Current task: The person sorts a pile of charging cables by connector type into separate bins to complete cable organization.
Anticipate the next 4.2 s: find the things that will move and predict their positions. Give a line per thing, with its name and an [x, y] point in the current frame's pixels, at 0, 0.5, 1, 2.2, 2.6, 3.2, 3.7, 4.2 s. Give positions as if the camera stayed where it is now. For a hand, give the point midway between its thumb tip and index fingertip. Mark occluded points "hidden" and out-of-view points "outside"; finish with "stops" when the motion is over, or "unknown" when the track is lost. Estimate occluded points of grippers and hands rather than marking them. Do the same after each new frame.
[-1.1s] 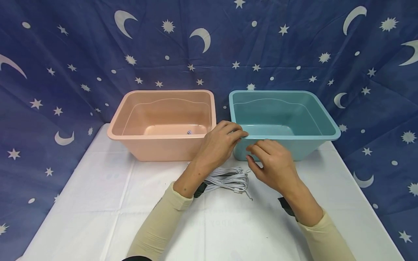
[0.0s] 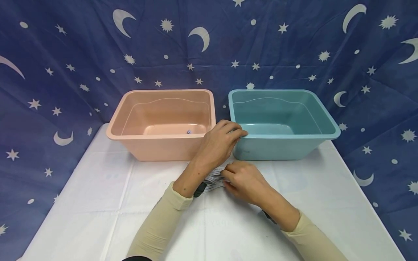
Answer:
coiled white charging cable: [219, 183] [219, 182] [218, 182] [220, 185] [222, 184] [226, 181] [234, 177] [241, 173]
right hand: [224, 180] [222, 184] [221, 185] [224, 185] [227, 184] [232, 181] [240, 177] [247, 172]

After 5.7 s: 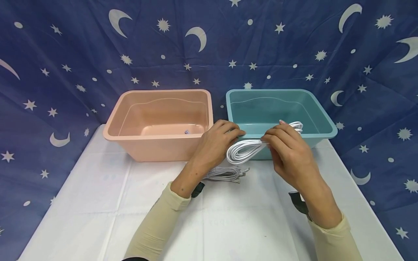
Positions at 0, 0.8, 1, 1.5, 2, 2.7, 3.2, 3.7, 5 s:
coiled white charging cable: [265, 142] [276, 127] [277, 124] [277, 123] [262, 133] stops
right hand: [267, 141] [279, 125] [280, 123] [279, 121] [278, 124] [267, 132] [252, 145] [235, 157] [213, 175]

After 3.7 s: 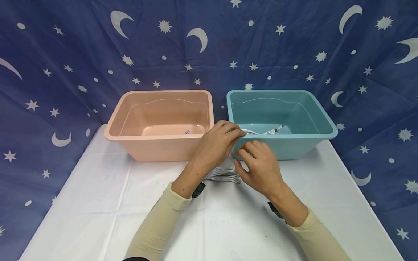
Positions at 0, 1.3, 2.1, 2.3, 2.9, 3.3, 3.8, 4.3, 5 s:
coiled white charging cable: [223, 175] [223, 175] [215, 177] [215, 178] [215, 185] [216, 187] [221, 188] [231, 181] [250, 168]
right hand: [236, 157] [214, 175] [212, 181] [212, 184] [213, 186] [219, 189] [226, 189] [237, 182] [250, 167]

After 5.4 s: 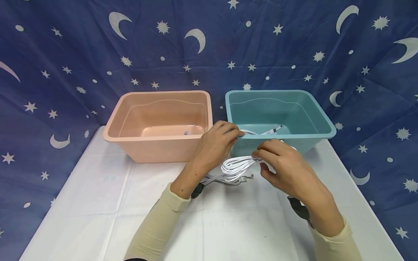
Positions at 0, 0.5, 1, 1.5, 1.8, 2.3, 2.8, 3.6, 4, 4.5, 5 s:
coiled white charging cable: [256, 159] [266, 145] [270, 132] [274, 127] [276, 126] [263, 132] stops
right hand: [258, 161] [267, 147] [273, 131] [278, 125] [280, 125] [279, 126] [270, 132] [239, 157] [226, 166] [216, 173] [213, 176]

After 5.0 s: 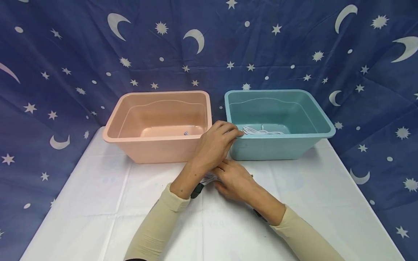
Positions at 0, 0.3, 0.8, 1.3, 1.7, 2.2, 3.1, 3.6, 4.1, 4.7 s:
coiled white charging cable: [214, 178] [213, 179] [215, 181] [217, 183] [223, 181] [228, 178] [241, 168] [251, 162] [261, 148] [271, 130]
right hand: [212, 176] [212, 178] [214, 179] [218, 180] [223, 178] [228, 177] [242, 170] [251, 165] [261, 149] [273, 128]

